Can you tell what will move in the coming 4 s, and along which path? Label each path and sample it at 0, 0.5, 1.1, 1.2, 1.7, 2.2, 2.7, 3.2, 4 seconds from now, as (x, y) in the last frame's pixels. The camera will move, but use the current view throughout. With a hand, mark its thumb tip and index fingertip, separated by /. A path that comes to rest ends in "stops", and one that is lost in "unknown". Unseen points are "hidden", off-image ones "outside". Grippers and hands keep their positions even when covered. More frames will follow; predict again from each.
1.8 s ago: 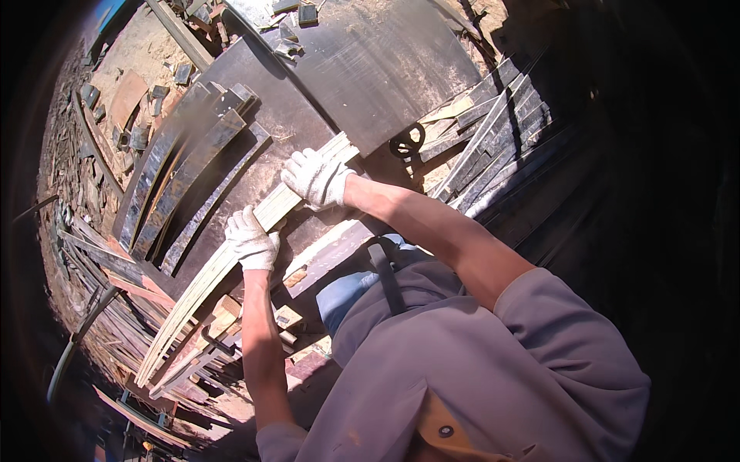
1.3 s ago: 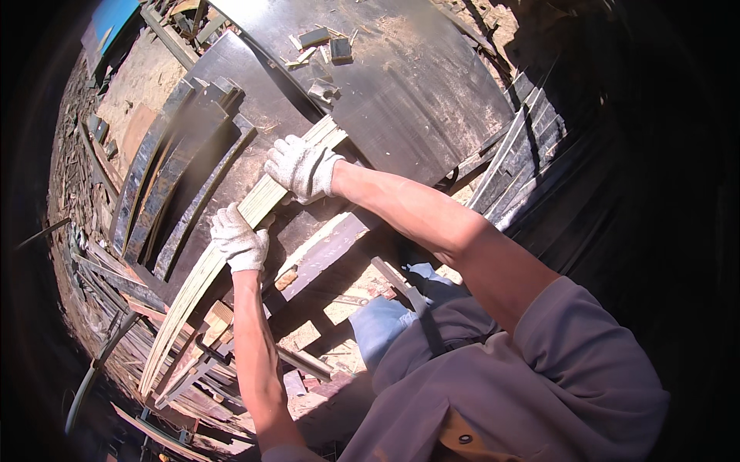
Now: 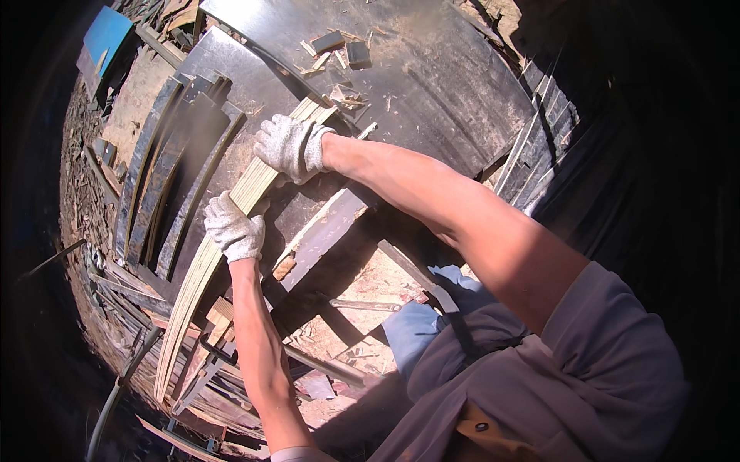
long bundle of plywood strips: (213, 246) (215, 250) (248, 187) (246, 175) (196, 326) (103, 287) outside (369, 75) (388, 108)
sliding saw table with wooden fence: (237, 159) (239, 160) (223, 184) stops
left hand: (262, 204)/(226, 192) (272, 205)/(236, 195) (220, 295)/(228, 250) (224, 278)/(200, 231) (193, 375)/(182, 312) (219, 383)/(227, 301) (367, 188)/(288, 187) (262, 174)/(242, 178) (300, 204)/(267, 188)
right hand: (282, 179)/(269, 154) (290, 181)/(272, 152) (381, 62)/(344, 21) (392, 33)/outside (471, 211)/(474, 184) unknown

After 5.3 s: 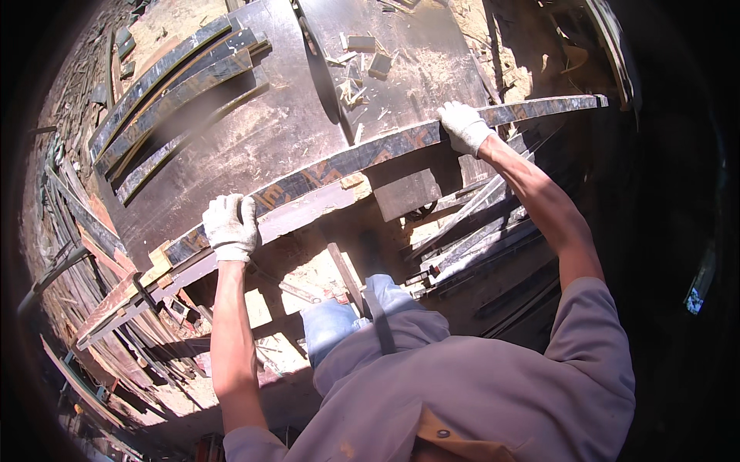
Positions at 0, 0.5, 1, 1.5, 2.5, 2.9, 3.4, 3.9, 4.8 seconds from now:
long bundle of plywood strips: (399, 143) (389, 145) (388, 147) (484, 117) (436, 55) (423, 27) stops
short bundle of dark plywood strips: hidden hidden hidden (267, 200) (234, 173) stops
stack of dark plywood strips with orange print: (168, 110) (168, 110) (168, 110) (175, 111) (187, 114) (183, 104) (184, 102) (185, 100) (199, 94)
stack of blue-black plywood strips: (153, 81) (153, 81) (153, 81) (153, 81) (153, 81) (153, 81) (153, 81) (153, 81) (182, 80)
thin dark plywood strip: (185, 136) (185, 136) (185, 136) (185, 136) (185, 136) (185, 136) (191, 126) (191, 114) (191, 114)
left hand: (249, 200)/(242, 199) (246, 199)/(239, 200) (243, 198)/(238, 199) (243, 184)/(235, 187) (186, 111)/(196, 120) (178, 109)/(192, 115) (220, 137)/(198, 114) (195, 112)/(186, 96) (174, 103)/(168, 92)
right hand: (454, 128)/(445, 118) (456, 131)/(448, 122) (449, 129)/(447, 124) (444, 116)/(442, 108) (429, 90)/(410, 69) (413, 63)/(397, 37) (416, 47)/(395, 35) (419, 55)/(399, 39) (414, 54)/(399, 34)

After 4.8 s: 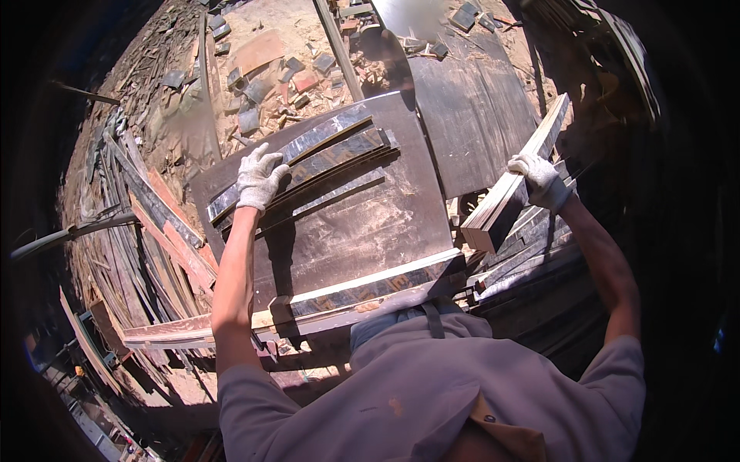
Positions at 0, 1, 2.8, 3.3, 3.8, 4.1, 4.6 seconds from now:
long bundle of plywood strips: (531, 161) (526, 167) (521, 166) (515, 168) (458, 216) (449, 230) (429, 229)
short bundle of dark plywood strips: (372, 286) (372, 286) (297, 233) (295, 211) stops
stack of dark plywood strips with orange print: (312, 165) (311, 169) (290, 188) stops
stack of blue-black plywood strips: (295, 148) (290, 155) (277, 164) stops
left hand: (285, 169)/(277, 154) (305, 189)/(283, 141) (282, 219)/(288, 219) (298, 199)/(308, 213) (302, 292)/(308, 294) (268, 318)/(272, 309) (267, 295)/(277, 293)
right hand: (519, 187)/(512, 168) (512, 188)/(511, 171) (515, 177)/(505, 170) (510, 181)/(498, 172) (426, 248)/(409, 231) (493, 202)/(481, 177) (503, 190)/(498, 180)

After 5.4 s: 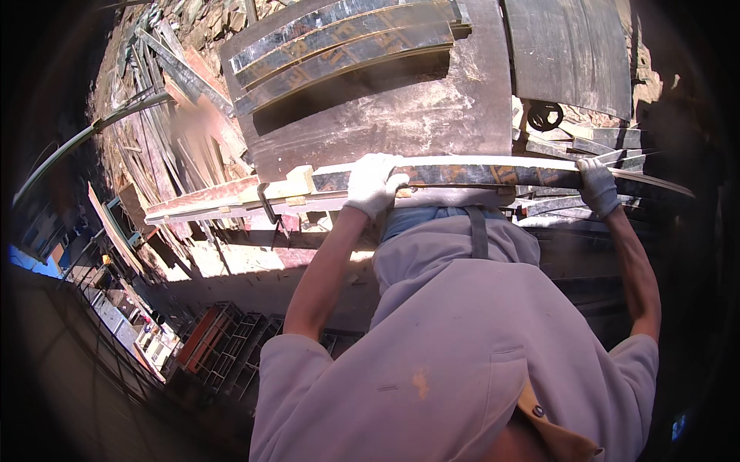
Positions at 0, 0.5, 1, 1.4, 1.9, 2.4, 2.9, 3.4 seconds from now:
long bundle of plywood strips: (497, 172) (572, 189) (662, 211) (512, 167) (483, 174) (496, 175) (524, 176) (514, 174)
sliding saw table with wooden fence: (376, 98) (376, 98) (376, 98) (376, 98) (376, 98) (376, 98) (399, 97) (398, 96)
left hand: (405, 177)/(400, 160) (464, 188)/(466, 165) (587, 188)/(588, 159) (413, 174)/(412, 157) (408, 180)/(405, 157) (408, 174)/(405, 166) (406, 167)/(406, 154) (399, 163)/(397, 155)
right hand: (583, 177)/(578, 164) (638, 211)/(637, 192) (714, 255)/(720, 239) (600, 176)/(596, 163) (575, 177)/(570, 166) (568, 178)/(563, 164) (563, 179)/(562, 166) (564, 184)/(564, 168)

